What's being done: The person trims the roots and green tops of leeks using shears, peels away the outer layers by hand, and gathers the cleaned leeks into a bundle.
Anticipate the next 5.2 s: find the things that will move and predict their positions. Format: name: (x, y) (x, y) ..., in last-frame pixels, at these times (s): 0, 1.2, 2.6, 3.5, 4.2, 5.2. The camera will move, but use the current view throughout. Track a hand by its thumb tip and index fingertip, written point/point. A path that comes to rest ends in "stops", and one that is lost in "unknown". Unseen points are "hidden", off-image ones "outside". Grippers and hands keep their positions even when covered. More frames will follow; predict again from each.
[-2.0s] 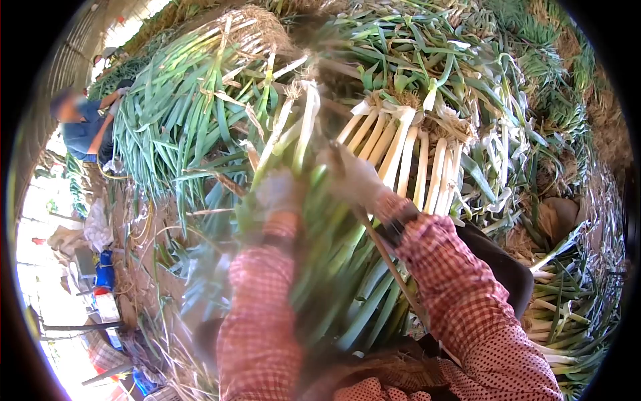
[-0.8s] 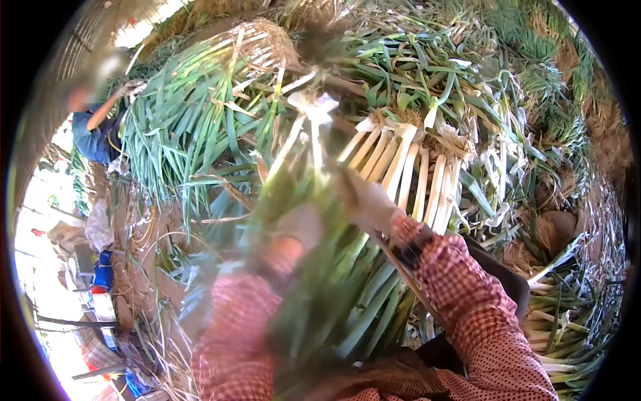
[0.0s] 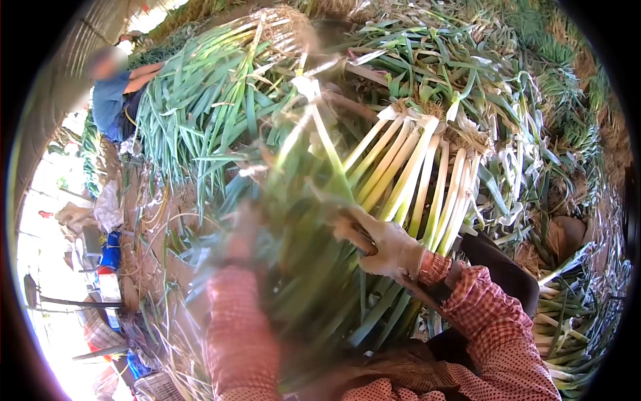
metal trimming shears: (346, 221) (364, 190) (421, 221) (434, 196) (425, 204) (449, 202)
single leek: (340, 178) (346, 159) (142, 28) (301, 93) outside (301, 151)
left hand: (263, 209)/(258, 200) (328, 176)/(325, 167) unknown
right hand: (366, 257)/(351, 206) (363, 219)/(374, 180) (433, 275)/(428, 210) (446, 249)/(454, 192) (445, 264)/(446, 202) (451, 245)/(445, 189)

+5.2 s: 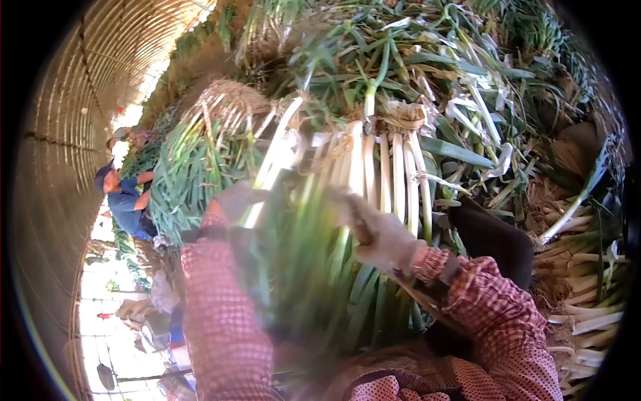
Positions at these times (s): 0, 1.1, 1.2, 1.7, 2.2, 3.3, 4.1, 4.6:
metal trimming shears: (351, 214) (364, 174) (353, 182) (437, 205) (448, 215) hidden hidden hidden
bundle of trimmed leeks: (359, 216) (359, 216) (359, 216) (359, 216) (365, 240) (361, 224) (339, 217) (337, 219)
single leek: (250, 216) (306, 194) (299, 195) (299, 195) hidden hidden hidden hidden
left hand: (264, 197)/(266, 194) (342, 198)/(322, 182) (355, 205)/(334, 185) (357, 223)/(352, 198) (393, 246)/(389, 221) (380, 235)/(367, 219) (305, 204)/(299, 205) (308, 209)/(316, 217)
right hand: (362, 253)/(349, 201) (369, 212)/(371, 173) (365, 209)/(369, 171) (440, 245)/(457, 195) (440, 217)/(446, 206) (385, 185)/(378, 200) (357, 202)/(359, 208) (358, 220)/(352, 225)

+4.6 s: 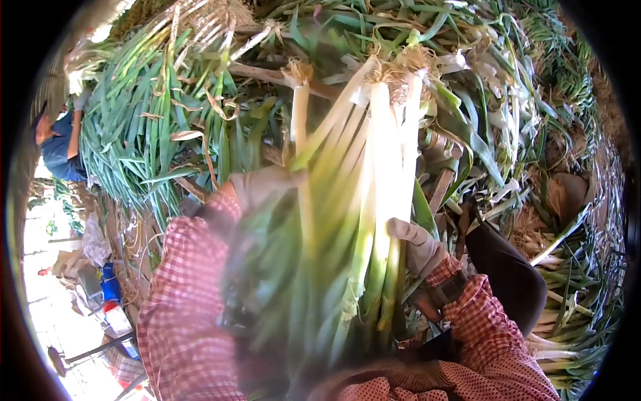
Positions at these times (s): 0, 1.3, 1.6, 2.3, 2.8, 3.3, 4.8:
bundle of trimmed leeks: (346, 206) (257, 390) (300, 367) (313, 352) (353, 365) (367, 367) (360, 362)
left hand: (309, 184)/(308, 192) outside outside/(310, 366) outside/(294, 368) outside/(306, 370) outside/(318, 388) outside/(321, 397)
right hand: (391, 224)/(365, 218) outside (362, 369)/(330, 362) (399, 116)/(411, 104) (383, 246)/(389, 234) (415, 179)/(414, 167) (431, 294)/(416, 285)

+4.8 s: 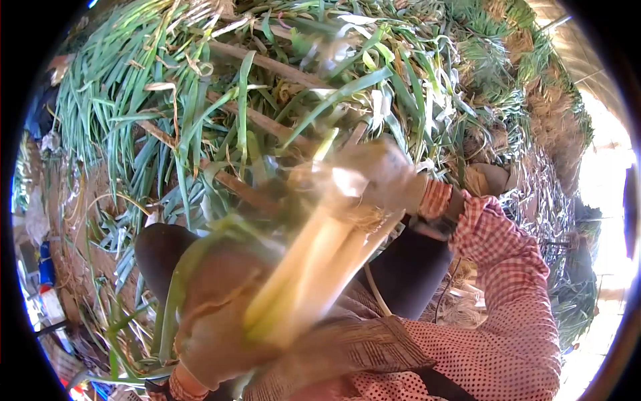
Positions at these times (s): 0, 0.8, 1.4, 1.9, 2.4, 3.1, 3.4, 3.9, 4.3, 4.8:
bundle of trimmed leeks: (290, 291) (283, 283) (295, 296) (289, 291) (265, 294) (262, 298) (240, 310) (221, 327) (220, 325) (224, 311)
left hand: (276, 349)/(251, 297) (262, 345)/(245, 289) (274, 343)/(259, 292) (257, 345)/(252, 297) (243, 337)/(212, 307) (269, 358)/(223, 315) (256, 319)/(213, 282) (257, 268)/(219, 241) (238, 297)/(203, 270) (222, 325)/(193, 302)
right hand: (346, 166)/(333, 162) (345, 80)/(347, 67) (330, 216)/(335, 211) (393, 80)/(392, 87) (366, 183)/(355, 175) (317, 168)/(307, 150) (381, 95)/(374, 100) (276, 237)/(283, 222) (309, 194)/(325, 153) (363, 113)/(370, 100)

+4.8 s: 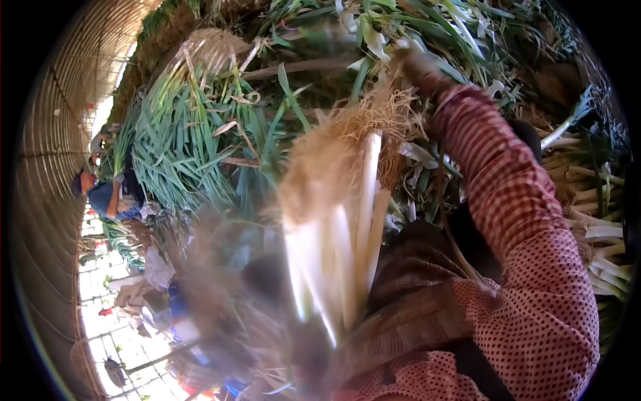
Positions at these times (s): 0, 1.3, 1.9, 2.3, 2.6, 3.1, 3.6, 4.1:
bundle of trimmed leeks: (325, 281) (320, 318) (331, 327) (313, 295) (367, 172) (390, 158) stops
left hand: (322, 292)/(300, 279) (360, 315)/(346, 289) (339, 374)/(335, 369) (249, 328)/(235, 298) (282, 187)/(275, 176) (320, 188)/(303, 183) (184, 212)/(180, 214) (378, 190)/(363, 158)
right hand: (393, 65)/(394, 50) (310, 247)/(305, 232) (350, 334)/(360, 314) (408, 339)/(356, 287) (444, 191)/(405, 188) (454, 152)/(426, 160) (452, 155)/(425, 166) (457, 154)/(422, 154)

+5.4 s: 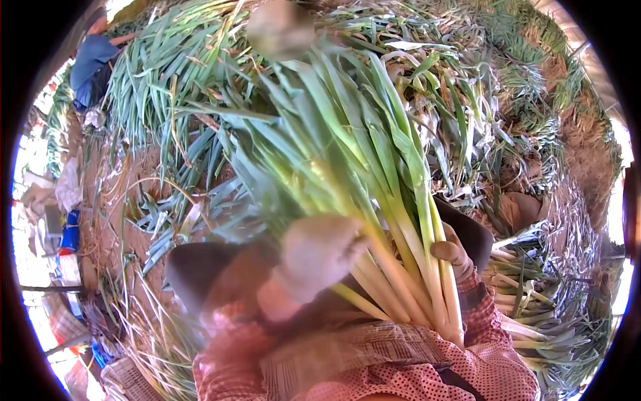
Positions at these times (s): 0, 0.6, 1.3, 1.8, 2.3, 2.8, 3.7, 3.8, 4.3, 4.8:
bundle of trimmed leeks: (381, 221) (377, 226) (347, 241) (412, 248) (533, 354) (518, 350) hidden hidden hidden hidden
left hand: (371, 244)/(354, 236) (376, 232)/(365, 225) (345, 199)/(346, 206) (461, 198)/(442, 185) (534, 386)/(544, 371) (315, 281)/(293, 261) (162, 287)/(151, 283) (167, 254)/(152, 245) (196, 247)/(194, 253) (175, 208)/(175, 213)
right hand: (439, 245)/(408, 215) (445, 229)/(419, 219) (389, 256)/(377, 221) (445, 282)/(442, 223) (529, 387)/(532, 382) (512, 370)/(513, 382) (324, 164)/(328, 129) (317, 151)/(328, 127) (317, 136)/(329, 131) (322, 140)/(333, 132)

